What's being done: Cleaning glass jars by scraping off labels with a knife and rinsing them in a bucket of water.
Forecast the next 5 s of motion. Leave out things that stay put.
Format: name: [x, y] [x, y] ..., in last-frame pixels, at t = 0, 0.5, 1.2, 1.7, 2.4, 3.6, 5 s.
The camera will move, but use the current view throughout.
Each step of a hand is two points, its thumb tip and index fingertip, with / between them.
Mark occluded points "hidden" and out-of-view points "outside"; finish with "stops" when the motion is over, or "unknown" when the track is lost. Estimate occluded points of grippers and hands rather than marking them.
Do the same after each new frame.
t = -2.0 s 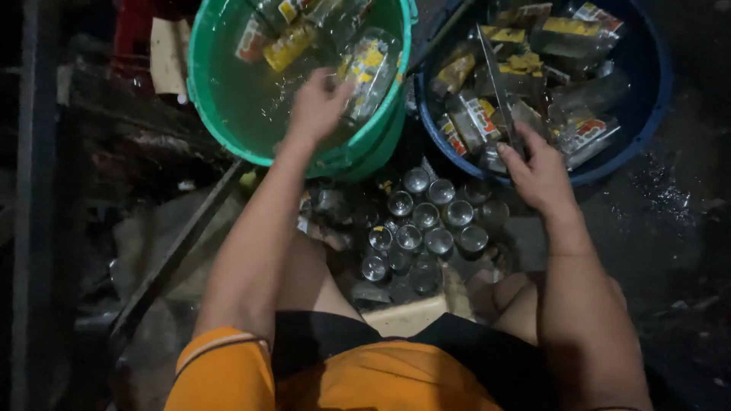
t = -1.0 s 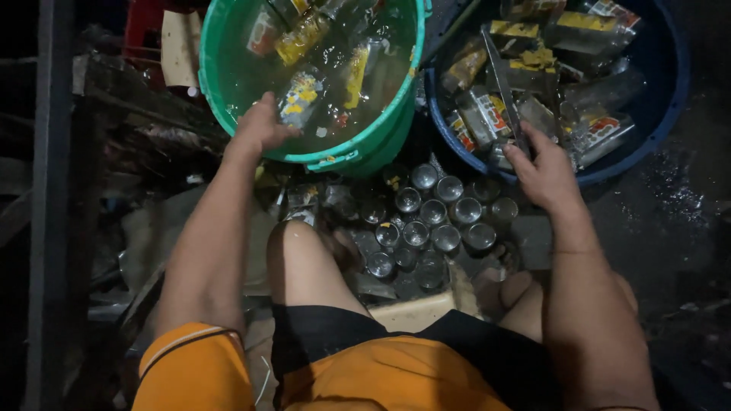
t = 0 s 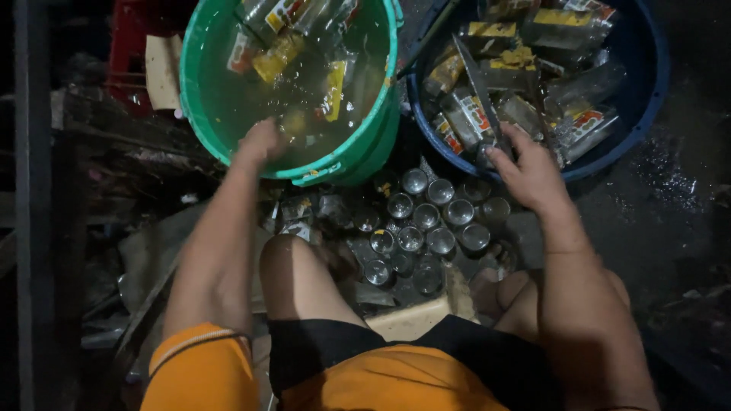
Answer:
large kitchen knife: [482, 95] [485, 94] [481, 96] [487, 94] [484, 97] [424, 128] [302, 139]
glass jar with yellow-striped label: [338, 87] [343, 82] [340, 95] [358, 82] hidden [254, 107] [278, 186]
left hand: [279, 138]/[274, 139] [360, 120]/[327, 107] [342, 130]/[321, 105] [351, 110]/[356, 108] [314, 143]/[303, 101] [251, 122]/[196, 103] [302, 216]/[258, 185]
right hand: [491, 151]/[501, 127] [491, 149]/[503, 124] [489, 147]/[498, 123] [492, 148]/[503, 121] [490, 148]/[499, 121] [439, 196]/[444, 167] [329, 188]/[328, 161]

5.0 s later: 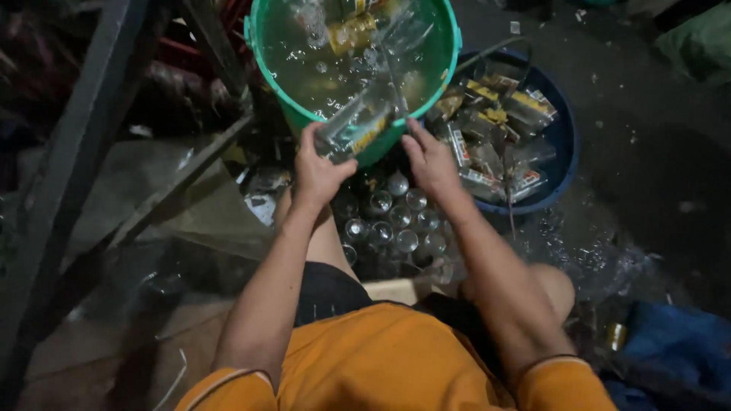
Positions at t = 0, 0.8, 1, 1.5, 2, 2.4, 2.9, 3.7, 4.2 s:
large kitchen knife: [397, 91] [371, 92] [355, 122] [351, 128] [370, 111] [349, 124] [392, 96] [374, 112] [350, 118]
left hand: [358, 160]/[324, 121] [350, 163]/[317, 119] [354, 160]/[322, 127] [352, 165]/[321, 128] [353, 161]/[319, 123] [351, 170]/[321, 127] [354, 169]/[318, 138] [351, 167]/[318, 137] [355, 170]/[321, 133]
right hand: [406, 139]/[406, 118] [384, 158]/[386, 131] [372, 171]/[372, 143] [363, 164]/[355, 148] [380, 177]/[377, 146] [370, 179]/[365, 146] [402, 140]/[403, 119] [393, 145]/[394, 117] [377, 168]/[373, 142]

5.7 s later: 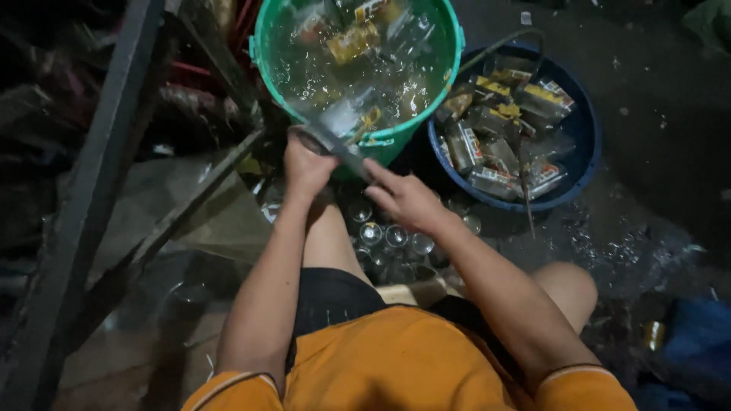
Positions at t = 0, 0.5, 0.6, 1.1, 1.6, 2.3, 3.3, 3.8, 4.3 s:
large kitchen knife: [333, 144] [345, 142] [378, 105] [371, 114] [394, 90] [353, 130] [329, 141] [372, 114] [365, 111]
glass jar with yellow-striped label: [340, 121] [345, 122] [341, 125] [348, 129] [349, 132] [350, 131] [345, 119] [346, 88] [347, 120]
left hand: [342, 155]/[311, 128] [344, 155]/[311, 130] [351, 160]/[313, 128] [348, 166]/[315, 129] [352, 164]/[320, 142] [342, 167]/[309, 125] [332, 141]/[320, 128] [336, 117]/[324, 79] [328, 159]/[320, 113]
right hand: [371, 193]/[365, 161] [368, 182]/[359, 152] [385, 156]/[386, 132] [381, 164]/[380, 139] [408, 146]/[408, 134] [364, 176]/[359, 156] [363, 187]/[357, 158] [382, 128]/[380, 139] [380, 147]/[379, 128]

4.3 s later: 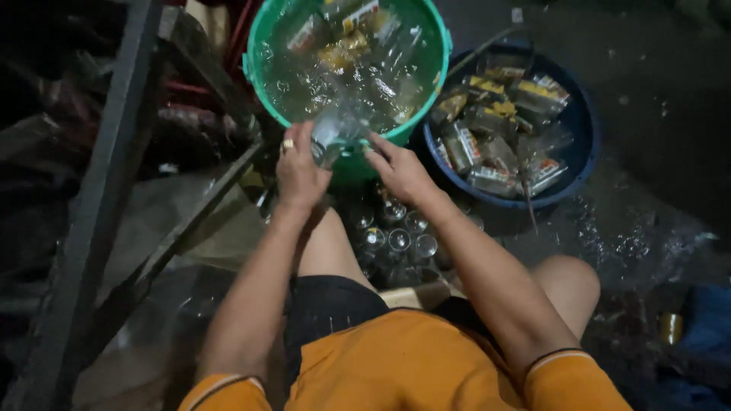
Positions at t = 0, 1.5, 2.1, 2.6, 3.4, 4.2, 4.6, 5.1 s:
large kitchen knife: [352, 118] [334, 131] [341, 130] [326, 137] [341, 105] [346, 127] [343, 130] [361, 111]
glass jar with yellow-striped label: [336, 128] [327, 139] [335, 139] [330, 139] [327, 138] [329, 142] [333, 124] [325, 89]
left hand: [320, 166]/[309, 122] [333, 170]/[299, 134] [334, 175]/[300, 138] [333, 175]/[298, 137] [334, 172]/[296, 134] [323, 183]/[301, 137] [317, 165]/[300, 115] [327, 128]/[305, 91]
right hand: [368, 152]/[367, 133] [355, 175]/[351, 153] [355, 176]/[356, 160] [349, 183]/[340, 155] [364, 153]/[362, 132] [360, 170]/[358, 150] [369, 150]/[364, 146] [377, 141]/[371, 148]

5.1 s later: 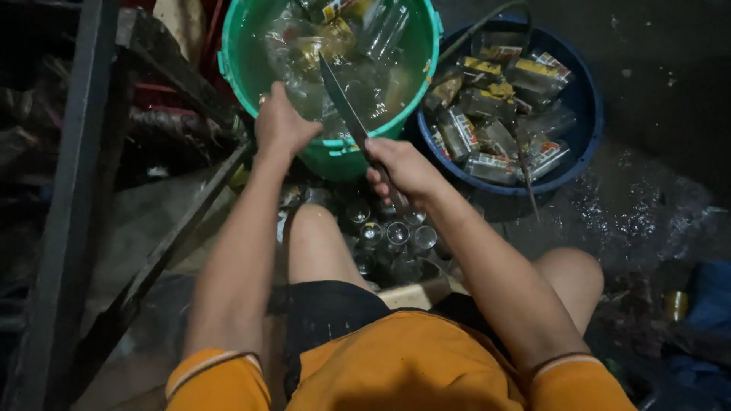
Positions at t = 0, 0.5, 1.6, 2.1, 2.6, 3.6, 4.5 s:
large kitchen knife: [347, 112] [304, 147] [330, 107] [323, 100] [333, 110] [303, 142] [348, 124]
glass jar with yellow-striped label: [308, 89] [312, 139] [312, 141] [308, 138] [307, 135] [314, 129] [316, 137]
left hand: [313, 131]/[288, 93] [317, 175]/[283, 147] [318, 170]/[288, 153] [317, 169]/[283, 149] [311, 170]/[276, 148] [303, 165]/[276, 134] [313, 179]/[281, 137]
right hand: [367, 143]/[361, 151] [334, 184]/[325, 159] [348, 148]/[345, 126] [354, 159]/[350, 133] [352, 158]/[349, 135] [346, 191]/[337, 165] [359, 171]/[359, 146]

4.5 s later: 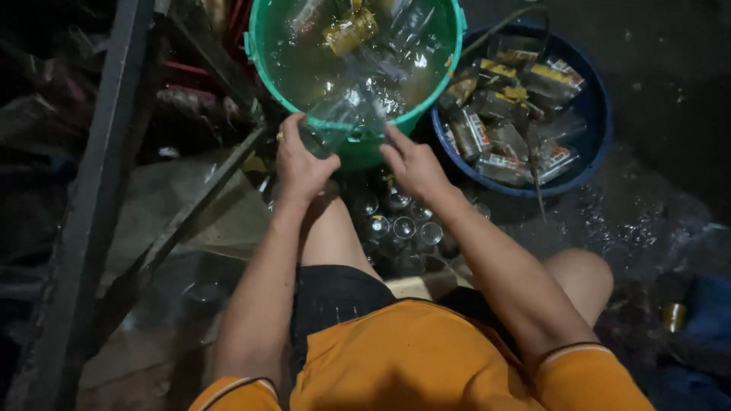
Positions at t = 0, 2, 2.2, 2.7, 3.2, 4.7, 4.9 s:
large kitchen knife: [372, 105] hidden [511, 94] [519, 170] [492, 97] [534, 88] [533, 88]
glass jar with yellow-striped label: [338, 118] [484, 232] [507, 215] [528, 200] hidden [545, 201] [545, 201]
left hand: [332, 159]/[304, 114] [483, 250]/[469, 224] [513, 239]/[506, 212] [523, 225]/[529, 192] [542, 153]/[539, 134] [356, 100]/[362, 76] [339, 90]/[337, 91]
right hand: [380, 153]/[381, 129] [550, 131]/[549, 129] [498, 130]/[514, 109] [519, 211]/[521, 161] [515, 160]/[512, 117] [535, 134]/[543, 117] [536, 134]/[543, 118]

